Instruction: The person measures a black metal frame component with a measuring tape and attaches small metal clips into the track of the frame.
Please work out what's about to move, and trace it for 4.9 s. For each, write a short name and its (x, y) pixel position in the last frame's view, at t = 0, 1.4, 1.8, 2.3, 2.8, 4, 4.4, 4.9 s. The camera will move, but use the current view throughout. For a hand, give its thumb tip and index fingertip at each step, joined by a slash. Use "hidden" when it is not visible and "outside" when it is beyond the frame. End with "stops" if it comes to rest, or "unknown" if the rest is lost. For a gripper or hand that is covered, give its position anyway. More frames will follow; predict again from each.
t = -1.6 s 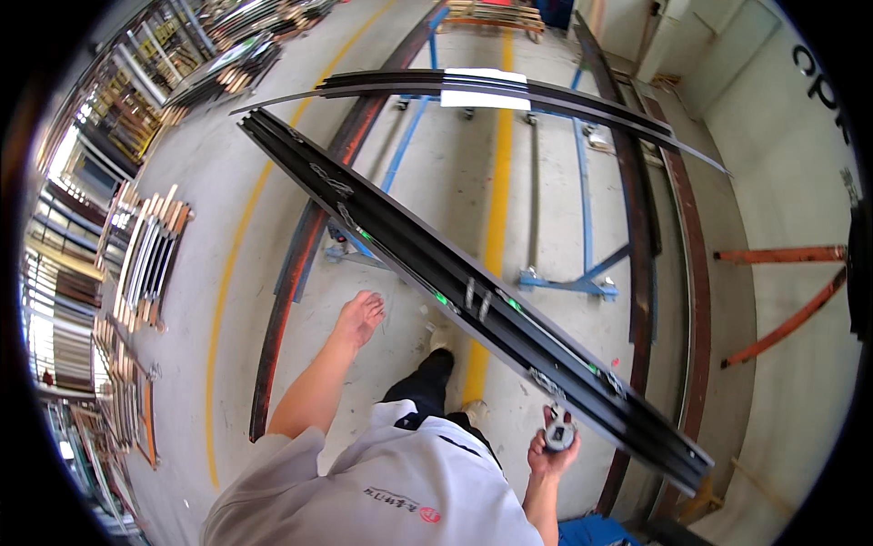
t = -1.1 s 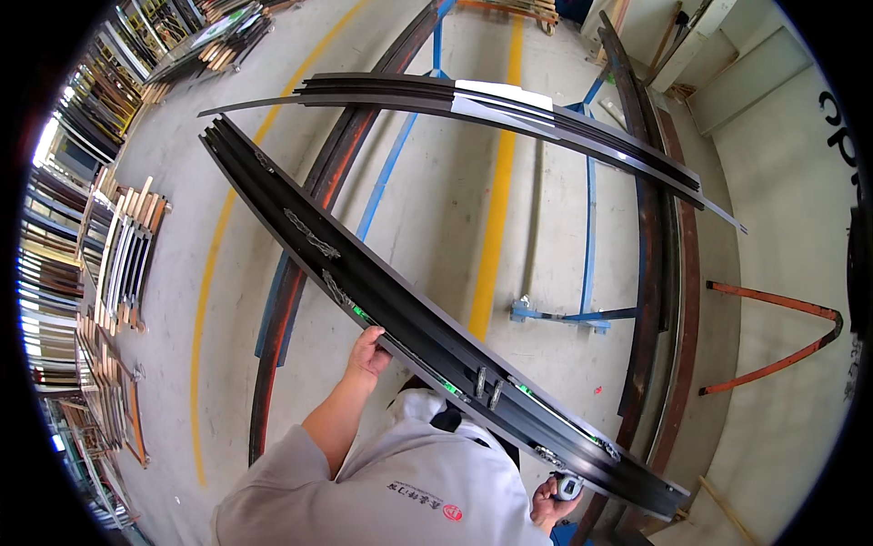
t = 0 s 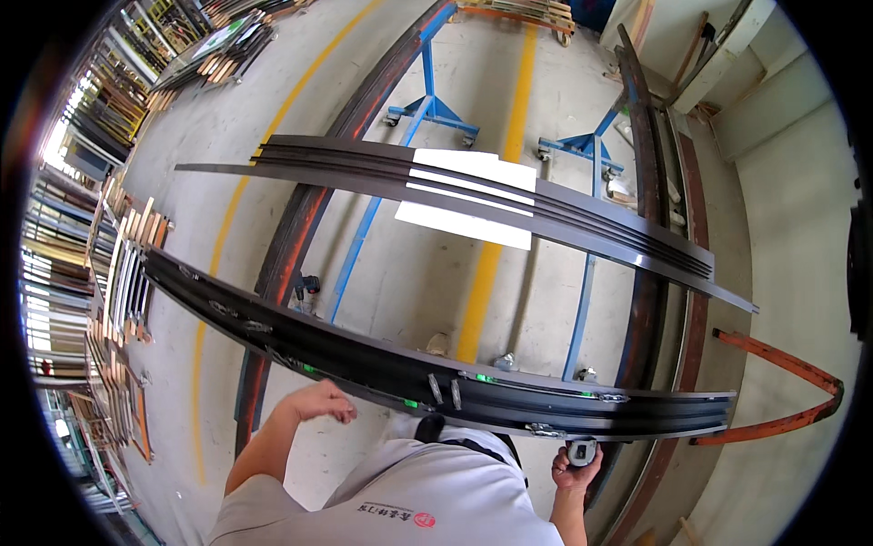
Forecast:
blue and silver tape measure: (582, 452) (567, 475) (567, 456) (561, 454) (595, 454) (569, 455) (581, 441) (541, 498)
wide black metal frame track: (430, 385) (430, 385) (487, 399) (459, 388) (428, 383) (500, 397) (505, 387) (500, 444)
soft-close damper with green tabs: (477, 422) (477, 422) (442, 417) (453, 415) (522, 421) (541, 532) stops
left hand: (353, 396)/(352, 403) (408, 243)/(411, 230) (446, 417)/(453, 398) (419, 401)/(421, 387) (315, 364)/(320, 348) (465, 429)/(464, 423) (321, 358)/(334, 357) (310, 369)/(327, 365)
right hand: (600, 443)/(574, 443) (587, 467)/(576, 463) (555, 457)/(579, 433) (554, 458)/(581, 421) (585, 455)/(621, 428) (589, 442)/(573, 442) (602, 432)/(574, 432) (561, 488)/(535, 486)

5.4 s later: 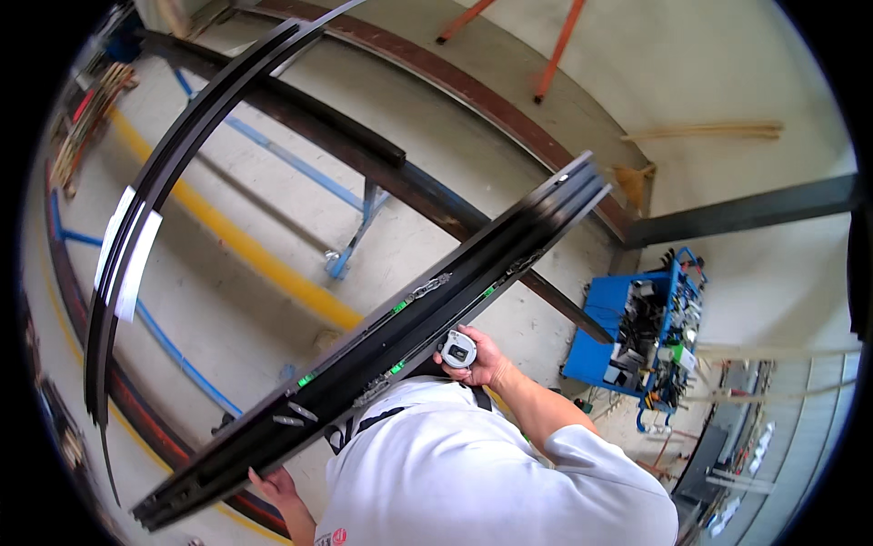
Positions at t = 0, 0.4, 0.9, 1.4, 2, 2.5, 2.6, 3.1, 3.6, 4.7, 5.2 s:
blue and silver tape measure: (458, 351) (483, 384) (492, 384) (466, 420) (357, 462) (369, 412) (374, 412) (352, 407) stops
wide black metal frame track: (375, 352) (339, 374) (331, 363) stops
left hand: (252, 473)/(252, 454) (346, 427)/(331, 417) (413, 369)/(403, 360) (466, 398)/(466, 377) (362, 443)/(356, 435) (369, 389)/(365, 394) (376, 383)/(364, 392) (355, 382)/(350, 385) stops
right hand: (461, 322)/(441, 355) (476, 367)/(467, 378) (496, 375)/(484, 373) (466, 409)/(455, 392) (602, 182)/(600, 185) (587, 179)/(589, 182) (589, 179)/(591, 181) (564, 213)/(559, 207) (430, 354)/(427, 347) (432, 345)/(423, 342) (434, 345)/(426, 342)

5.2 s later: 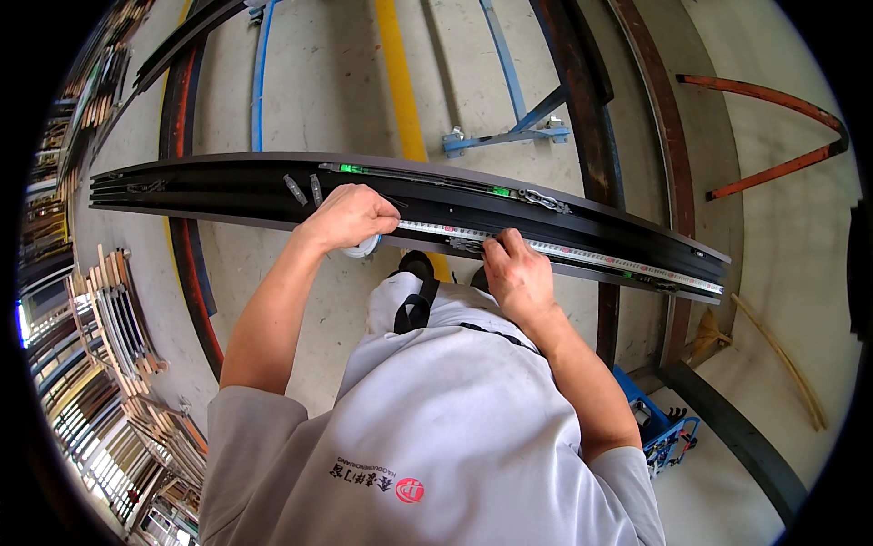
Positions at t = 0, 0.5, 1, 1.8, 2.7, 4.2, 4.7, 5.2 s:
blue and silver tape measure: (360, 246) (358, 245) (351, 239) (330, 223) (358, 286) (255, 195) (232, 187) (238, 192)
small metal clip: (295, 190) (295, 190) (295, 190) (295, 190) (295, 190) (295, 190) (297, 192) (442, 268)
soft-close damper with green tabs: (573, 266) (573, 266) (571, 264) (567, 262) (571, 265) (313, 222) (291, 217) (291, 217)
thin silver hex key: hidden hidden hidden hidden hidden hidden (507, 282) (477, 280)
left hand: (389, 227)/(391, 220) (388, 224)/(380, 224) (379, 222)/(379, 216) (376, 211)/(368, 215) (416, 283)/(420, 263) (255, 160)/(251, 156) (284, 199)/(287, 184) (424, 280)/(433, 260)
right hand: (495, 260)/(491, 250) (495, 264)/(497, 250) (608, 299)/(619, 281) (614, 294)/(620, 268) (647, 291)/(655, 273) (470, 260)/(471, 241) (484, 273)/(479, 276) (452, 277)/(452, 278)

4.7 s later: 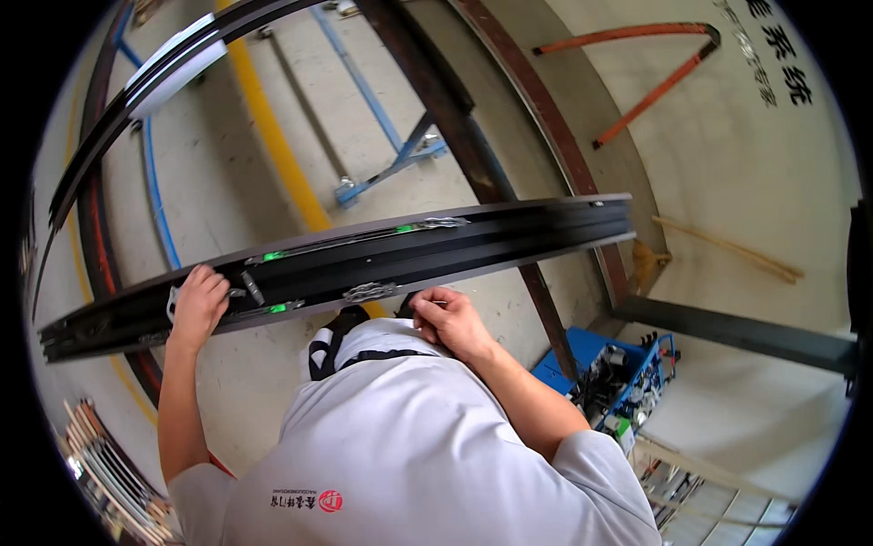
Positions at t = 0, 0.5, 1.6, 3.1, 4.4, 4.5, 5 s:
small metal clip: (233, 291) (378, 314) (449, 275) (463, 281) (475, 267) stops
thin silver hex key: (436, 303) (411, 312) (497, 318) (482, 309) (485, 300) (485, 301) (493, 309)
left hand: (224, 301)/(223, 286) (368, 329)/(369, 310) (435, 289)/(437, 284) (448, 293)/(453, 289) (457, 280)/(460, 271) stops
right hand: (415, 303)/(412, 308) (390, 318)/(390, 318) (482, 313)/(480, 308) (467, 310)/(477, 308) (472, 296)/(486, 296) stops

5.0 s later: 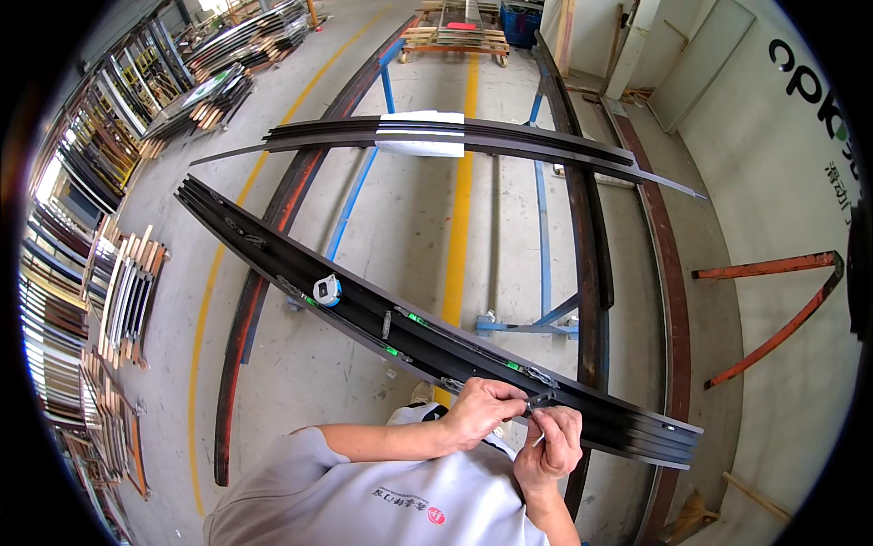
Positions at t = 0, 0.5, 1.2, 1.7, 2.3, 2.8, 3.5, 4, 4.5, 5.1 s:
small metal clip: (540, 399) (535, 396) (529, 391) (534, 392) (540, 396) (536, 400) (522, 396) (496, 391) (517, 429) (689, 477)
thin silver hex key: (537, 430) (538, 427) (555, 423) (551, 425) (541, 424) (545, 421) (529, 423) (502, 427) hidden hidden
left hand: (524, 405)/(530, 402) (522, 407)/(536, 397) (516, 402)/(529, 393) (518, 404)/(532, 393) (526, 405)/(540, 400) (521, 409)/(535, 404) (507, 407)/(520, 399) (483, 402)/(498, 396) (497, 428)/(505, 425) (545, 424)/(549, 428)
right hand: (530, 417)/(538, 414) (529, 415)/(534, 410) (541, 412)/(551, 408) (539, 410)/(551, 408) (534, 410)/(548, 405) (536, 411)/(544, 407) (526, 409)/(528, 406) (504, 412)/(505, 405) (512, 434)/(510, 432) (691, 477)/(685, 478)

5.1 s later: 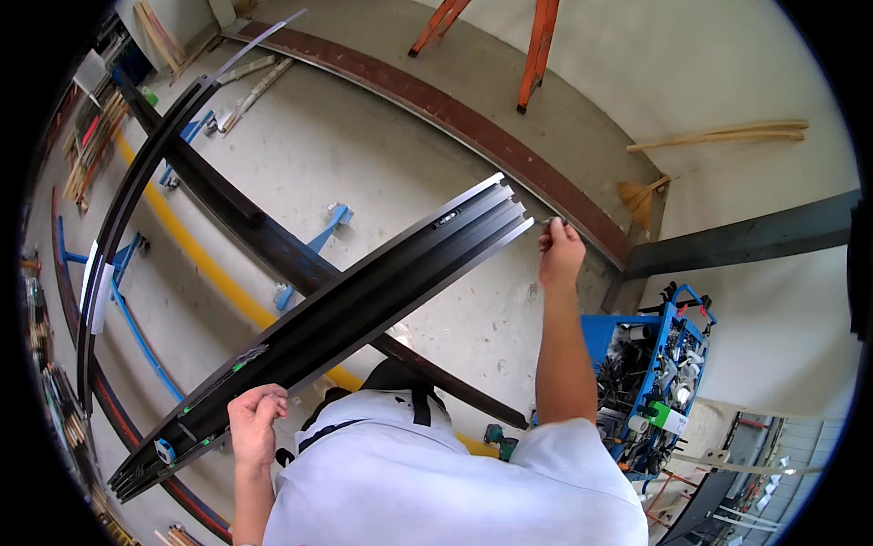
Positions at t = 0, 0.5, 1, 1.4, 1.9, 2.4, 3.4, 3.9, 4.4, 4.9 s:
small metal clip: (548, 222) (532, 221) (526, 219) (521, 220) (521, 220) (518, 225) (479, 252) (363, 332) (351, 340) (351, 338)
left hand: (273, 399)/(284, 395) (295, 408)/(305, 407) (311, 405)/(323, 405) (322, 398)/(334, 398) (320, 398)/(332, 395) (317, 402)/(327, 396) (307, 406)/(314, 403) (309, 392)/(302, 373) (344, 372)/(343, 348) (341, 370)/(341, 348)
right hand: (550, 220)/(545, 228) (532, 214)/(530, 220) (530, 213)/(527, 219) (526, 213)/(523, 216) (528, 212)/(528, 208) (529, 213)/(524, 211) (491, 264)/(496, 254) (384, 350)/(382, 329) (406, 362)/(405, 340) (407, 384)/(405, 380)

